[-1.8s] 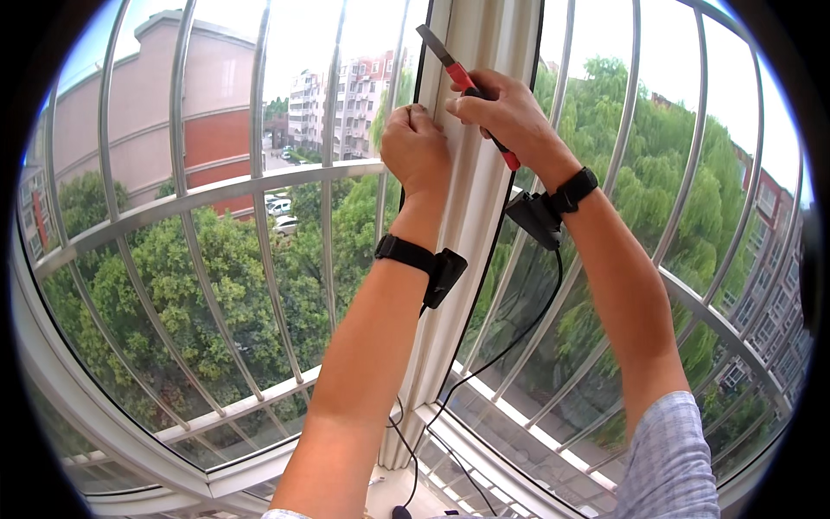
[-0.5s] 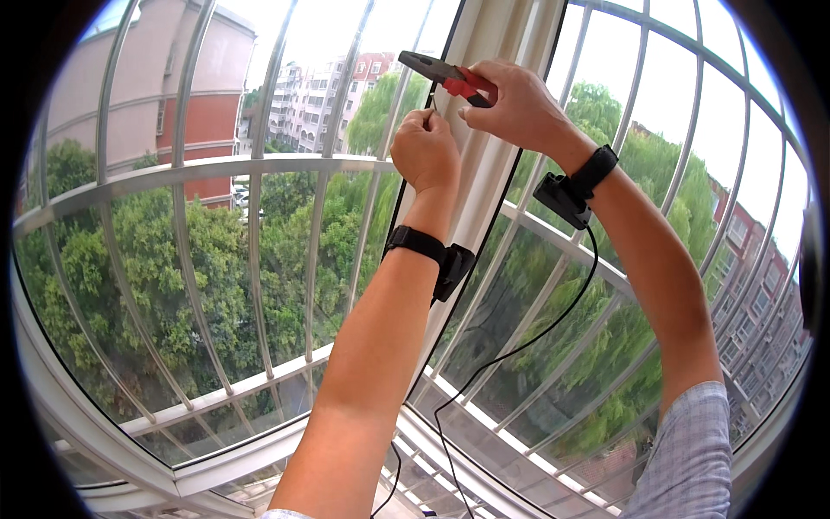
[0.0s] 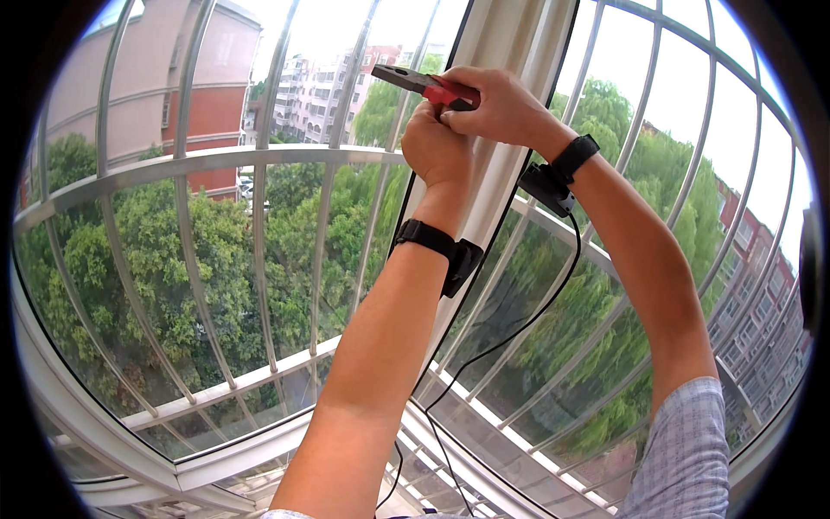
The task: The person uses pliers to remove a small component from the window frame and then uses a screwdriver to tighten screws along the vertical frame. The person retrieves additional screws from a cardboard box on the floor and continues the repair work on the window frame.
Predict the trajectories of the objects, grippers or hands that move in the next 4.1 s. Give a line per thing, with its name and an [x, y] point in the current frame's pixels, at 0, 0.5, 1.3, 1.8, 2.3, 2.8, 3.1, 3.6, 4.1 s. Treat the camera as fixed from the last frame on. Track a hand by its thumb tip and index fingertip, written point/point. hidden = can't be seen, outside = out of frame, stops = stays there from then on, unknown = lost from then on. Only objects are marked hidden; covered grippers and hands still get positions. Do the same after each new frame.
red-handled pliers: [429, 87] [440, 88] [487, 81] [479, 98] [475, 101] [485, 92] [491, 87] [474, 52] [487, 96]
right hand: [452, 113]/[442, 84] [459, 116]/[452, 91] [504, 109]/[501, 83] [513, 116]/[505, 98] [506, 119]/[503, 99] [518, 108]/[506, 86] [525, 110]/[512, 84] [506, 84]/[501, 57] [515, 119]/[506, 94]

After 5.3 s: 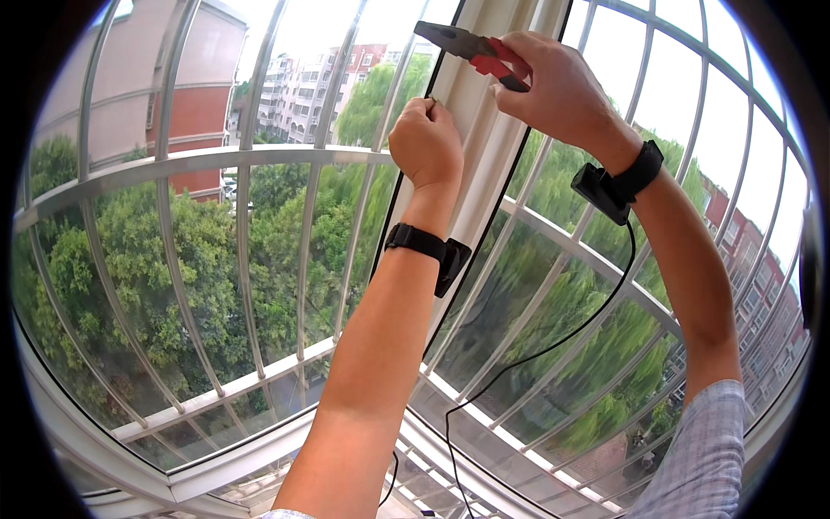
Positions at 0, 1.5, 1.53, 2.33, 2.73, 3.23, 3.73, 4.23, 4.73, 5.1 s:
red-handled pliers: [479, 51] [449, 68] [448, 68] [469, 88] [439, 385] [359, 511] outside outside outside outside
small metal screw: hidden hidden hidden [404, 358] [349, 489] hidden hidden hidden outside outside
left hand: [434, 102]/[435, 107] [425, 107]/[428, 110] [423, 109]/[427, 111] [393, 362]/[411, 354] [350, 490]/[364, 481] outside outside outside outside outside
right hand: [506, 90]/[503, 54] [453, 97]/[447, 85] [452, 97]/[446, 85] [461, 114]/[457, 99] [431, 414]/[417, 390] outside outside outside outside outside

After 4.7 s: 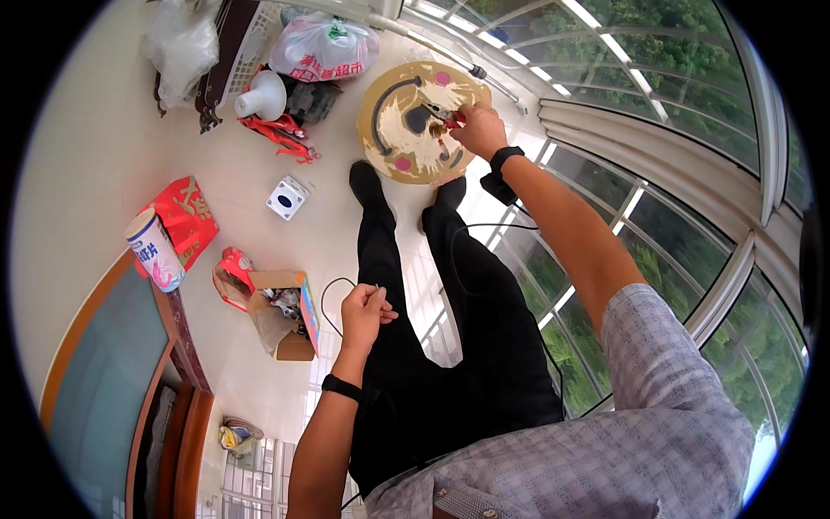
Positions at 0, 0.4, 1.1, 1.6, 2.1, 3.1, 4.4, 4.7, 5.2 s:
red-handled pliers: [449, 117] [426, 112] stops
small red-handled screwdriver: [440, 140] [440, 140] hidden hidden [472, 161] [512, 213] hidden hidden hidden
small metal screw: [377, 287] [379, 267] [384, 228] hidden hidden hidden hidden hidden hidden
left hand: [384, 287]/[385, 292] [396, 273]/[399, 278] [388, 232]/[393, 230] [387, 225]/[389, 225] [434, 145]/[432, 148] [471, 236]/[469, 228] unknown
right hand: [452, 128]/[460, 119] [447, 111]/[448, 106] [443, 140]/[444, 139] [446, 141]/[450, 141] [463, 165]/[465, 170] [487, 228]/[494, 230] unknown

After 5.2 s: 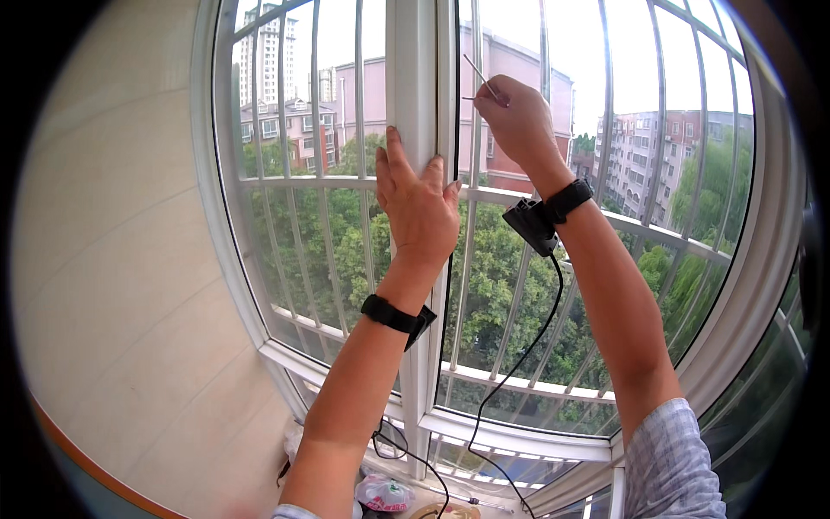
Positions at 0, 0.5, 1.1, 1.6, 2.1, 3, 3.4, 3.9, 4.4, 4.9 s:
small red-handled screwdriver: [490, 90] [464, 91] [463, 90] [458, 80] [454, 77] [489, 76] [502, 106] [504, 106] [498, 101] [502, 108]
small metal screw: [468, 99] [450, 102] [450, 100] [449, 99] [445, 99] [457, 98] [451, 98] stops
left hand: [452, 184]/[437, 163] [442, 164]/[428, 128] [441, 164]/[428, 129] [441, 164]/[427, 127] [433, 109]/[436, 89] [446, 100]/[447, 97] stops
right hand: [479, 99]/[484, 98] [464, 100]/[467, 100] [465, 98]/[466, 99] [462, 95]/[465, 99] [456, 97]/[463, 101] [496, 89]/[486, 93] [514, 109]/[512, 103] [518, 104]/[507, 102] [515, 96]/[506, 97] [507, 104]/[510, 100]

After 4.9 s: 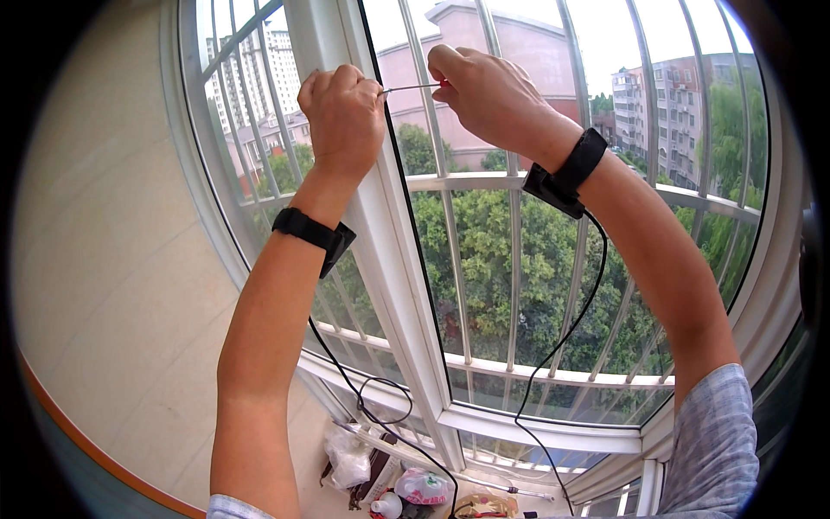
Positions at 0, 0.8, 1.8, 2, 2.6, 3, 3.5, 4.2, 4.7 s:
small red-handled screwdriver: [437, 84] [423, 79] [424, 82] [416, 80] [416, 88] stops
right hand: [441, 79]/[445, 73] [437, 72]/[433, 68] [429, 74]/[446, 85] [432, 70]/[436, 72] [421, 87]/[444, 88] [421, 87]/[434, 87] [427, 87]/[428, 84] [417, 85]/[433, 83] [426, 94]/[435, 103]

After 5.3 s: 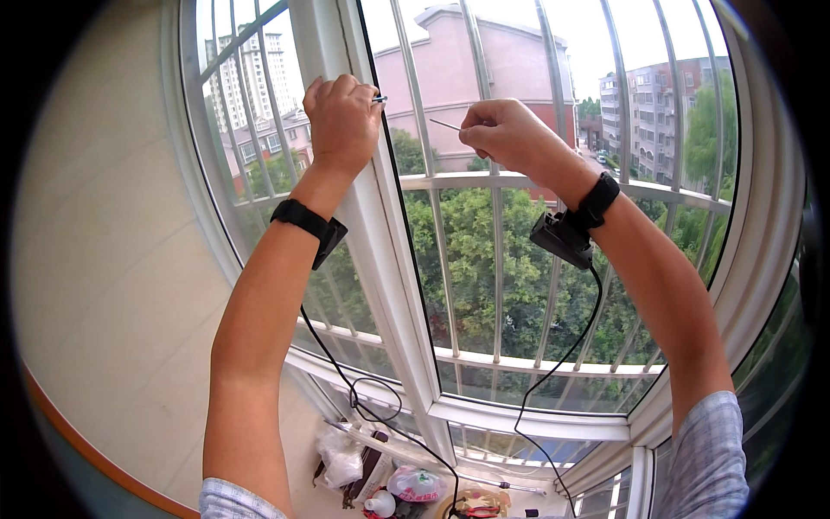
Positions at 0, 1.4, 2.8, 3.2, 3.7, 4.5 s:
small red-handled screwdriver: [458, 128] [314, 500] outside outside outside hidden
left hand: [380, 103]/[375, 93] [279, 496]/[286, 496] outside outside outside outside
right hand: [460, 133]/[466, 142] [335, 492]/[336, 499] outside outside outside outside

